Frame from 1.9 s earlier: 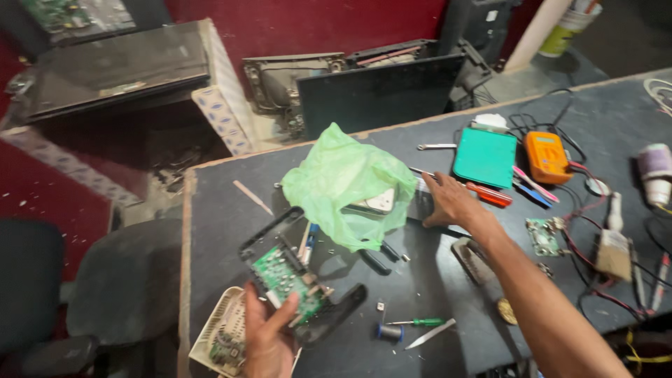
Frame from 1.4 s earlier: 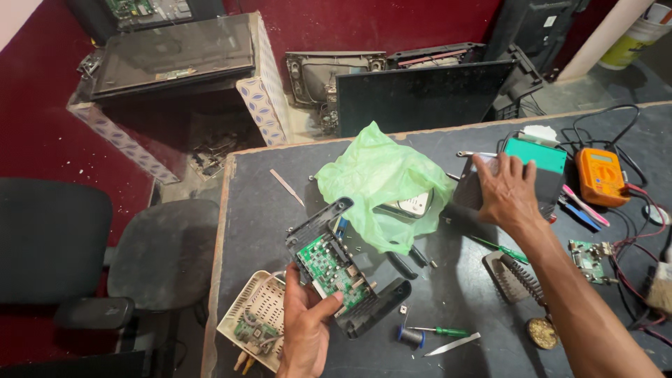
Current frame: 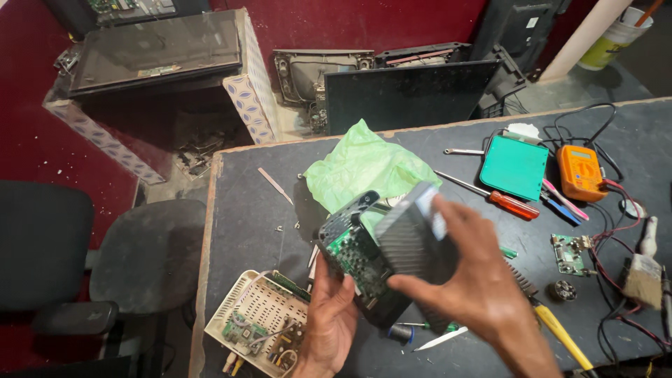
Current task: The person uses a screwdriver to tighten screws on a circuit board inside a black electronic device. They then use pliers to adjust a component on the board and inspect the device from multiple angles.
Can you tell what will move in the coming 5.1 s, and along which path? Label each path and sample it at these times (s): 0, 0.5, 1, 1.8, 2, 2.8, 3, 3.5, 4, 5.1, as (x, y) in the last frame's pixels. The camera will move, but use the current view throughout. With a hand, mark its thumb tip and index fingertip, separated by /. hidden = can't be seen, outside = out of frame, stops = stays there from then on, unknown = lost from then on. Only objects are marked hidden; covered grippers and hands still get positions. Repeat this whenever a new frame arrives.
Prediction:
black set-top box base with circuit board: (362, 262) (369, 273) (365, 268) (366, 269) (366, 269) (392, 265) (388, 267) (382, 282) (379, 274) (419, 271)
black ribbed set-top box cover: (420, 247) (373, 262) (383, 257) (386, 258) (386, 258) (368, 271) (380, 285) (378, 310) (379, 315) (366, 314)
left hand: (350, 275)/(336, 235) (327, 268)/(344, 240) (356, 270)/(349, 233) (359, 271)/(347, 233) (359, 271)/(346, 233) (350, 287)/(346, 255) (364, 290)/(339, 230) (294, 295)/(335, 226) (315, 332)/(314, 245) (318, 338)/(332, 226)
right hand: (396, 286)/(438, 197) (378, 273)/(407, 212) (398, 313)/(401, 246) (402, 306)/(407, 246) (401, 309)/(405, 246) (397, 306)/(434, 248) (399, 316)/(439, 266) (408, 319)/(467, 286) (407, 320)/(430, 254) (433, 309)/(440, 264)

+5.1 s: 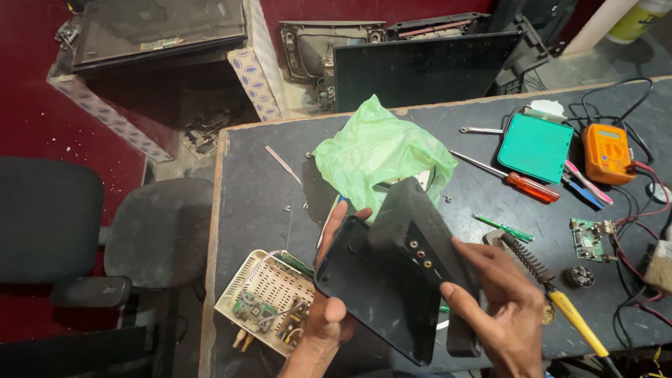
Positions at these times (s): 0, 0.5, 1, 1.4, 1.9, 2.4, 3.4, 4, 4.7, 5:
black set-top box base with circuit board: (430, 252) (399, 266) (393, 264) (392, 265) (394, 262) (404, 265) (405, 269) (404, 292) (413, 300) (417, 305)
black ribbed set-top box cover: (378, 294) (382, 308) (383, 303) (380, 292) (381, 294) (386, 297) (382, 274) (378, 286) (409, 267) (414, 269)
left hand: (330, 317)/(343, 205) (338, 311)/(353, 208) (338, 294)/(353, 206) (349, 264)/(352, 206) (384, 258)/(361, 204) (406, 276)/(376, 206) (415, 279)/(383, 213) (389, 314)/(378, 250) (378, 325)/(364, 255) (374, 323)/(364, 256)
right hand: (444, 290)/(453, 245) (419, 305)/(428, 257) (411, 298)/(417, 251) (403, 294)/(406, 252) (405, 298)/(415, 250) (417, 300)/(428, 252) (408, 312)/(435, 262) (425, 310)/(463, 262) (450, 319)/(459, 294) (458, 327)/(462, 295)

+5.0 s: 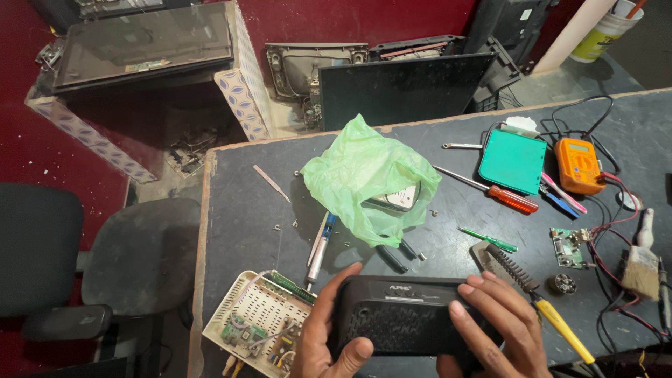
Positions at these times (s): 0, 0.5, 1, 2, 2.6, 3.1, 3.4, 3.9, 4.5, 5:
black set-top box base with circuit board: (407, 318) (413, 331) (417, 347) (516, 321) (427, 364) (424, 362) (419, 362) (414, 371) (412, 370) (407, 372)
black ribbed set-top box cover: (403, 281) (406, 289) (410, 305) (405, 360) (419, 316) (417, 317) (414, 322) (407, 332) (408, 333) (405, 339)
left hand: (366, 338)/(354, 270) (364, 341)/(350, 279) (316, 307)/(377, 297) (356, 320)/(391, 306) (344, 311)/(391, 301) (338, 317)/(392, 308) outside/(396, 315) outside/(368, 315) outside/(369, 322) outside/(368, 327)
right hand: (449, 338)/(451, 306) (454, 353)/(454, 308) (456, 369)/(456, 316) (535, 351)/(561, 282) outside/(467, 325) outside/(464, 327) outside/(461, 333) (529, 354)/(484, 298) (505, 360)/(477, 320) (504, 368)/(474, 324)

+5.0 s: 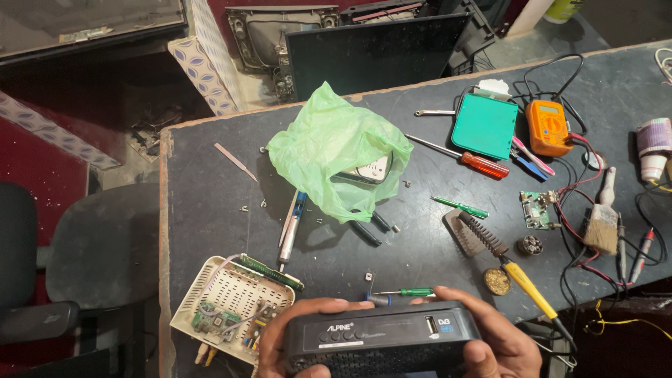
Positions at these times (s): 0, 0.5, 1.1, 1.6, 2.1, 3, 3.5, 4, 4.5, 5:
black set-top box base with circuit board: (380, 344) (385, 340) (404, 327) (378, 330) (369, 330) (364, 330) (399, 346) (392, 337) (391, 342) (384, 337)
black ribbed set-top box cover: (378, 312) (382, 307) (401, 298) (375, 302) (365, 301) (362, 308) (397, 322) (393, 313) (391, 317) (384, 312)
left hand: (333, 364)/(340, 303) (329, 360)/(348, 304) (359, 356)/(367, 294) (325, 341)/(322, 292) (337, 342)/(325, 299) (340, 347)/(337, 308) (367, 365)/(364, 309) (363, 354)/(357, 298) (349, 362)/(360, 303) (328, 345)/(355, 300)
right hand: (473, 333)/(447, 292) (473, 330)/(447, 290) (488, 307)/(456, 275) (459, 327)/(436, 284) (436, 330)/(426, 287) (423, 345)/(415, 295) (405, 367)/(435, 264) (416, 358)/(419, 300) (415, 365)/(414, 302) (411, 362)/(413, 294)

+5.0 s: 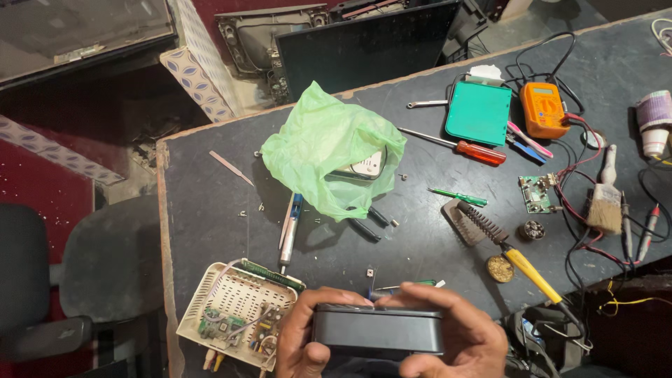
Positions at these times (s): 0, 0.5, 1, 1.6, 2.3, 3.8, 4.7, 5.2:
black set-top box base with circuit board: (378, 336) (366, 332) (365, 318) (336, 272) (343, 253) (347, 255) stops
black ribbed set-top box cover: (378, 311) (367, 308) (399, 324) (367, 269) (310, 260) (325, 262) stops
left hand: (318, 346)/(349, 300) (312, 345)/(333, 297) (336, 308)/(342, 255) (301, 264)/(318, 235) (273, 238)/(347, 232) (291, 238)/(341, 240) stops
right hand: (406, 360)/(408, 291) (394, 360)/(392, 299) (412, 265)/(401, 252) (392, 357)/(399, 278) (391, 316)/(388, 286) (401, 315)/(396, 286) stops

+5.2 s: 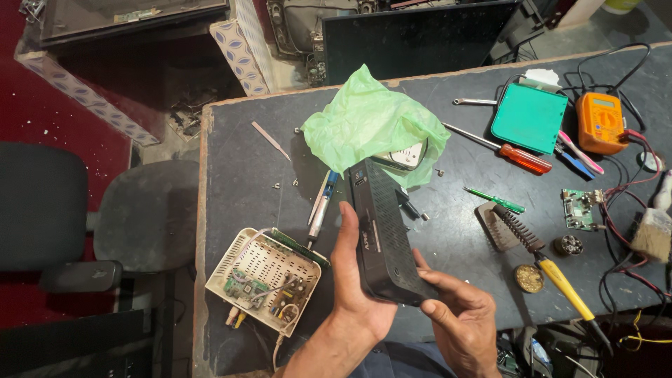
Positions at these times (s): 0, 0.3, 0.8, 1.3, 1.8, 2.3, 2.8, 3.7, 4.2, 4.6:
black set-top box base with circuit board: (386, 235) (388, 236) (386, 233) (390, 233) (401, 236) (405, 248) (411, 277) (421, 337) (409, 351) (402, 345)
black ribbed set-top box cover: (362, 237) (363, 238) (361, 235) (363, 235) (370, 237) (376, 244) (373, 272) (417, 315) (406, 328) (403, 322)
left hand: (340, 211)/(385, 219) (341, 211)/(389, 221) (339, 209)/(384, 214) (344, 209)/(388, 211) (397, 238)/(401, 212) (410, 262)/(411, 230) (385, 317)/(396, 254) (410, 365)/(395, 299) (389, 363)/(387, 315) (381, 362)/(382, 312)
right hand: (425, 305)/(424, 277) (430, 307)/(426, 278) (425, 305)/(425, 277) (420, 310)/(422, 280) (421, 316)/(425, 288) (415, 319)/(420, 296) (495, 294)/(494, 243) (464, 356)/(451, 289) (445, 364)/(424, 316) (440, 361)/(418, 312)

